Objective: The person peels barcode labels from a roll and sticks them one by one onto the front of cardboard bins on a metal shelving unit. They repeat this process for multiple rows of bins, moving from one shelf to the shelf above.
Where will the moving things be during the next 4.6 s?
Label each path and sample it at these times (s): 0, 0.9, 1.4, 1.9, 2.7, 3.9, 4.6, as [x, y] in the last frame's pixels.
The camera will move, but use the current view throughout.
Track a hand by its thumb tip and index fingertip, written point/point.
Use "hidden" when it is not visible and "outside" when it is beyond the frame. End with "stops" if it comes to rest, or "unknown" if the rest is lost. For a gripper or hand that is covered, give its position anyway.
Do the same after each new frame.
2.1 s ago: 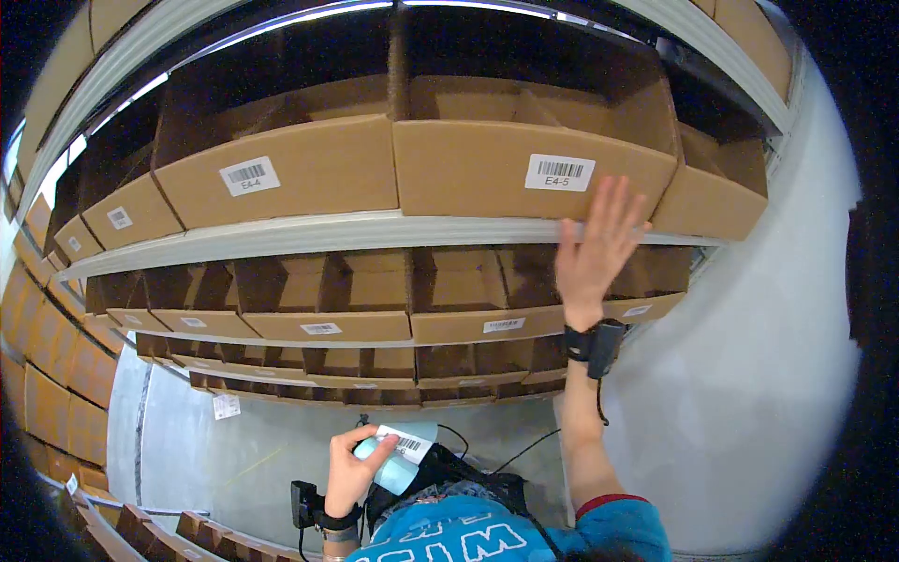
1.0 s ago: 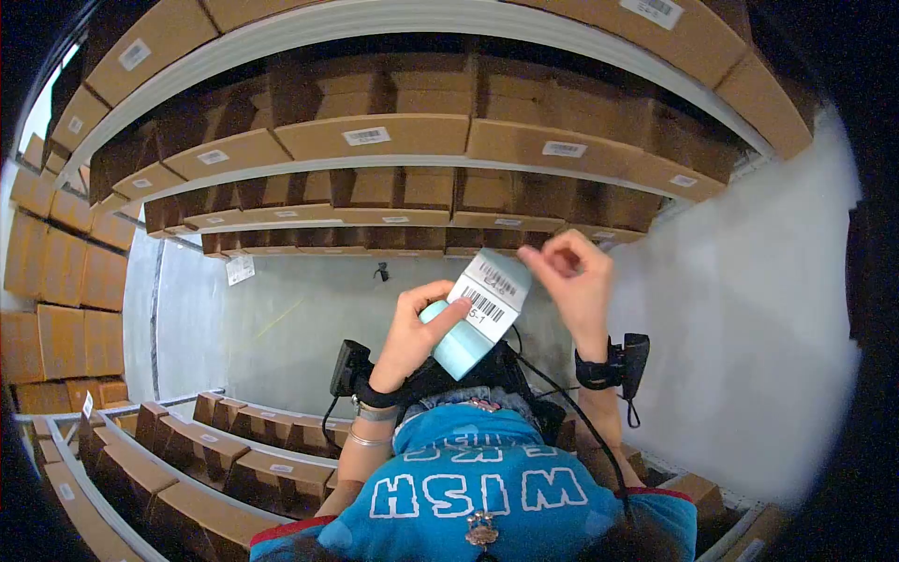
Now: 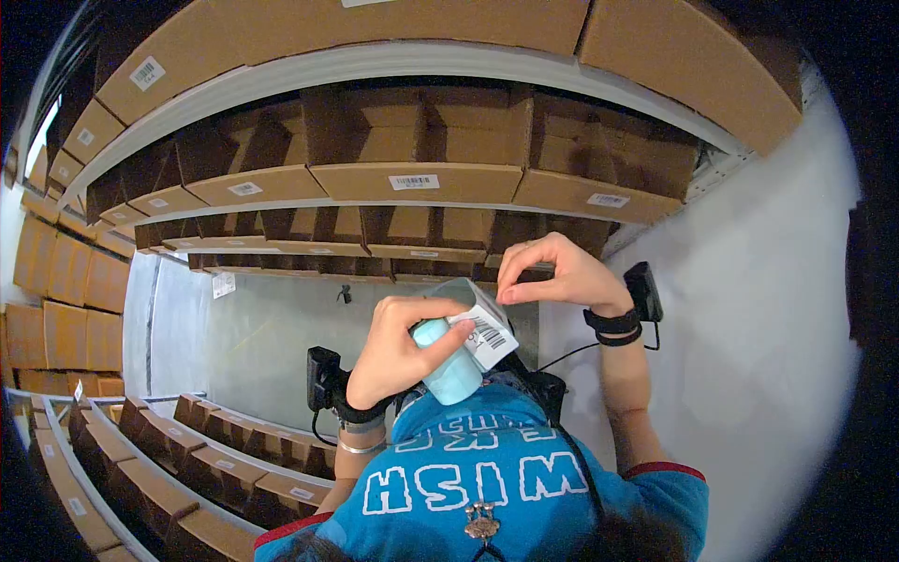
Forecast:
light blue label roll: [448, 362] [457, 357] [445, 342] [445, 341] [440, 347] [179, 440] [128, 396]
barcode label E4-6: [485, 302] [534, 268] [726, 93] [726, 84] [709, 79] hidden hidden
barcode label E5-1: [487, 340] [489, 324] [475, 314] [476, 313] [468, 317] [162, 408] [107, 379]
left hand: [468, 327]/[466, 317] [475, 317]/[469, 308] [462, 303]/[455, 300] [461, 303]/[456, 301] [454, 308]/[450, 305] [158, 421]/[163, 416] [118, 385]/[122, 383]
right hand: [507, 308]/[504, 302] [558, 259]/[555, 256] [745, 152]/[743, 117] [743, 140]/[737, 105] [683, 125]/[726, 95] [162, 402]/[164, 397] [111, 382]/[105, 373]

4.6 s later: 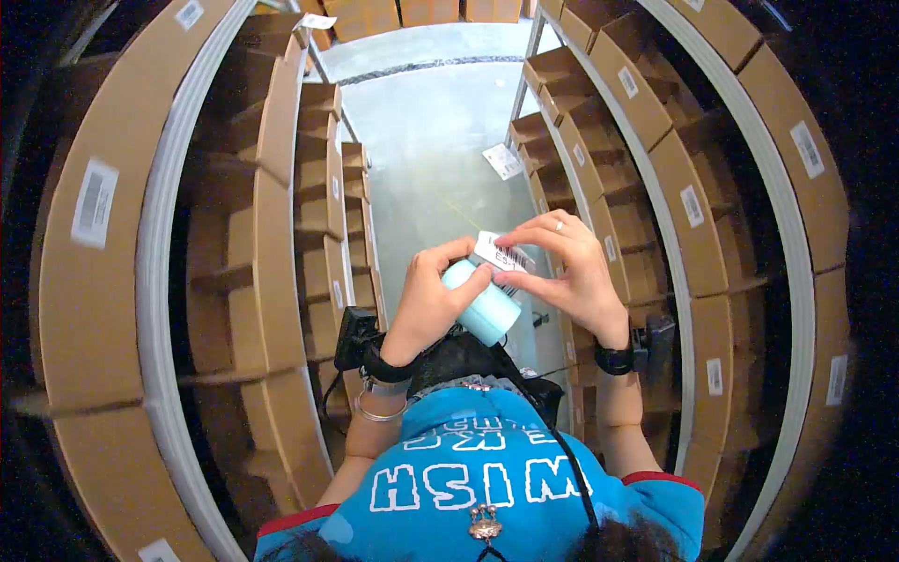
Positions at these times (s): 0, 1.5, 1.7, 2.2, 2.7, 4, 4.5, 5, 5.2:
light blue label roll: [480, 303] outside outside outside outside outside outside stops
left hand: [490, 270]/[486, 261] outside outside outside outside outside outside stops

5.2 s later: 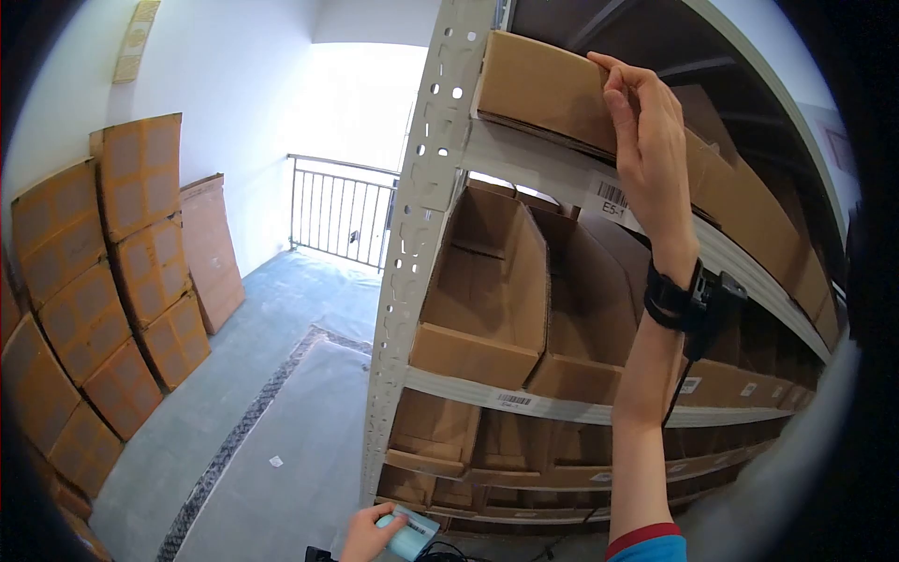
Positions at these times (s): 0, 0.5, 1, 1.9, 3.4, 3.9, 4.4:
light blue label roll: [405, 537] [404, 538] [399, 533] [396, 544] [652, 514] [674, 531] [701, 506]
barcode label E5-2: hidden hidden hidden hidden [658, 489] [683, 507] [707, 476]
clear tape strip: [598, 91] [586, 83] [586, 75] [601, 70] hidden hidden hidden
left hand: [408, 519]/[407, 516] [404, 519]/[404, 521] [394, 517]/[393, 515] [395, 529]/[394, 529] [659, 508]/[642, 492] [682, 521]/[670, 512] [712, 495]/[698, 485]
right hand: [613, 89]/[614, 87] [599, 77]/[605, 73] [603, 67]/[611, 54] [591, 64]/[597, 67] [665, 514]/[656, 502] [688, 520]/[696, 509] [709, 484]/[715, 476]

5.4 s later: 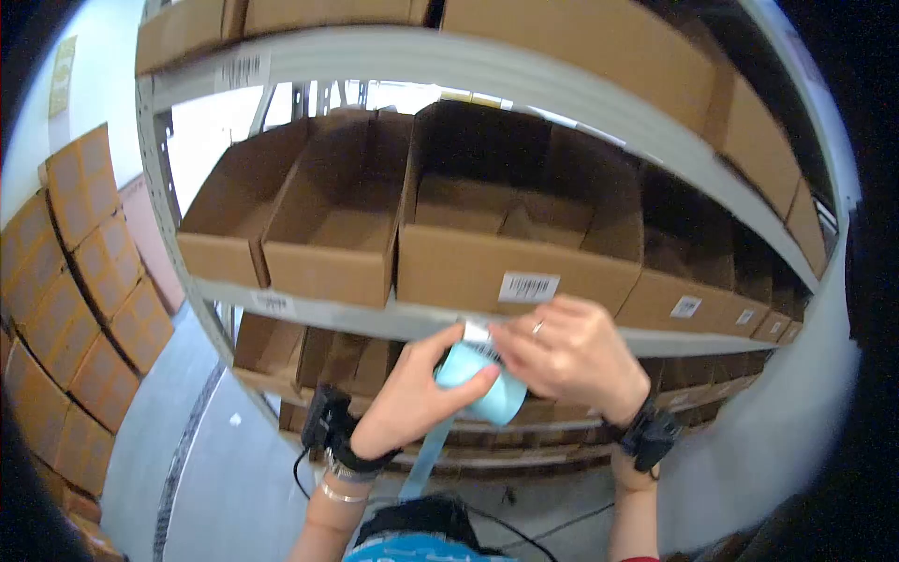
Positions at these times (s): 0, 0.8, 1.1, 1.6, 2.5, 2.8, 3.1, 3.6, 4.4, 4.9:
light blue label roll: [482, 382] [464, 386] [468, 390] [471, 410] [465, 412] [465, 409] [461, 414] [447, 417] [655, 441] [678, 451]
barcode label E5-2: [479, 334] [462, 340] [468, 343] [611, 148] [600, 18] [602, 34] stops
barcode label E5-3: hidden hidden hidden hidden hidden hidden hidden hidden [666, 415] [689, 406]
left hand: [496, 371]/[486, 343] [478, 373]/[465, 353] [484, 383]/[468, 361] [483, 404]/[474, 380] [474, 406]/[473, 390] [477, 405]/[477, 388] [472, 409]/[472, 393] [452, 408]/[453, 391] [666, 434]/[651, 402] [680, 426]/[675, 417]
right hand: [514, 353]/[504, 334] [492, 356]/[494, 344] [500, 357]/[508, 351] [644, 151]/[648, 147] [631, 41]/[630, 21] [612, 48]/[627, 19] [601, 61]/outside [646, 73]/[693, 37] [674, 399]/[670, 402] [702, 383]/[697, 388]

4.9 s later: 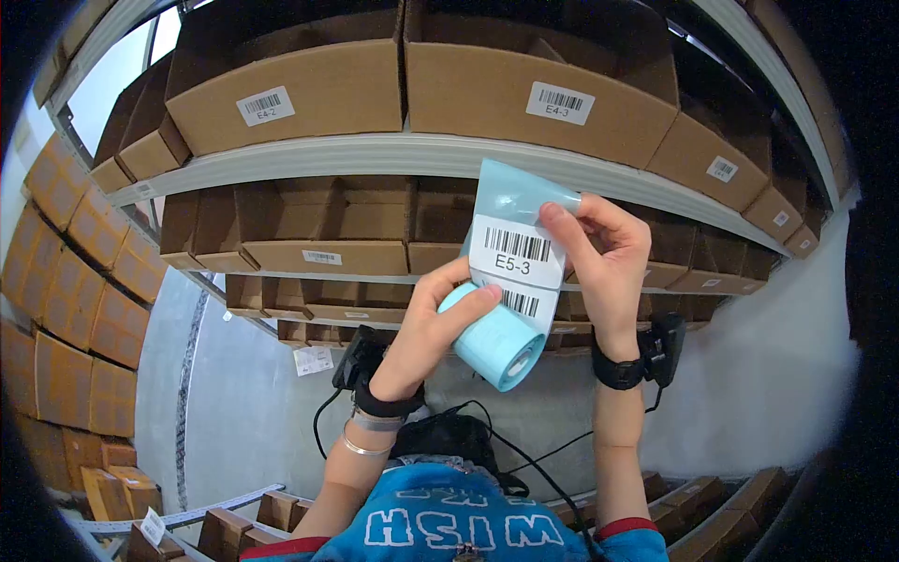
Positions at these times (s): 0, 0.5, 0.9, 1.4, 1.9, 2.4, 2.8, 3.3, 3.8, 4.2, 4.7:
light blue label roll: [492, 337] [477, 276] [453, 251] [449, 234] [434, 235] [426, 231] [417, 223] [427, 229] [553, 233] [704, 309] [726, 336]
barcode label E5-3: [515, 253] [486, 204] [459, 187] outside hidden hidden hidden hidden hidden hidden hidden
barcode label E5-4: [515, 302] [507, 248] [480, 222] [486, 210] [460, 206] [456, 205] [446, 191] [458, 202] [578, 210] [709, 282] [730, 282]
left hand: [496, 288]/[510, 273] [492, 238]/[481, 230] [470, 220]/[459, 212] [460, 197]/[456, 192] [446, 201]/[435, 199] [435, 197]/[427, 196] [431, 189]/[427, 191] [440, 198]/[437, 198] [567, 195]/[556, 192] [714, 287]/[702, 268] [724, 309]/[720, 301]
right hand: [541, 212]/[543, 224] [514, 237]/[520, 212] [500, 209]/[499, 194] [652, 2]/outside unknown

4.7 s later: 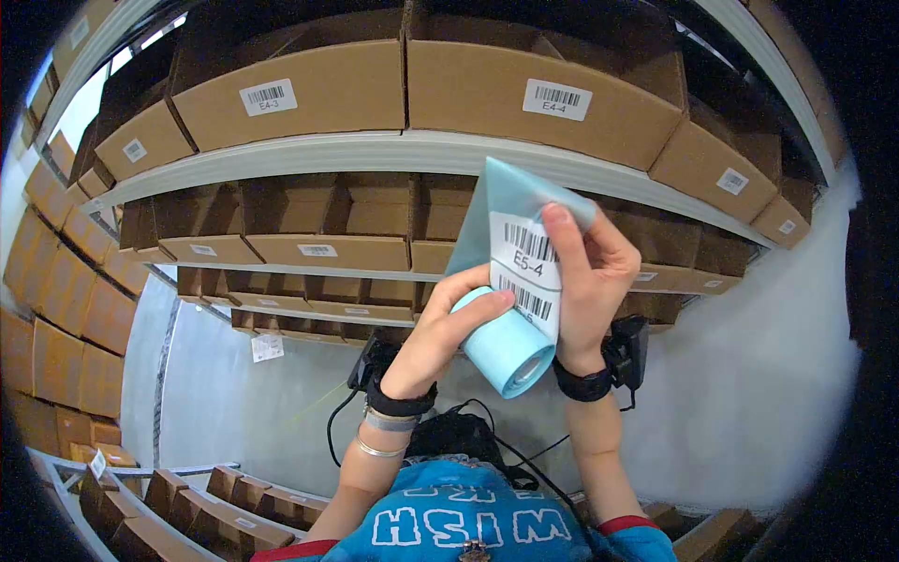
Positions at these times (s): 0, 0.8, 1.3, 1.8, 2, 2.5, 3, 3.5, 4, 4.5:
light blue label roll: [503, 341] [452, 268] [453, 242] [439, 214] [434, 210] [433, 210] [436, 205] [483, 209] [661, 307] [705, 357]
barcode label E5-4: [527, 251] [475, 192] [542, 120] hidden hidden hidden hidden hidden hidden hidden
barcode label E5-5: [525, 299] [491, 233] [486, 204] [472, 182] [465, 178] [461, 178] [463, 177] [508, 181] [675, 276] [724, 307]
left hand: [506, 297]/[521, 285] [470, 228]/[460, 223] [464, 200]/[458, 196] [454, 170]/[446, 180] [444, 165]/[437, 173] [434, 164]/[430, 176] [445, 164]/[440, 177] [492, 171]/[484, 173] [671, 278]/[662, 267] [711, 334]/[708, 328]
right hand: [546, 213]/[537, 209] [509, 219]/[509, 194] [567, 104]/[583, 87] unknown

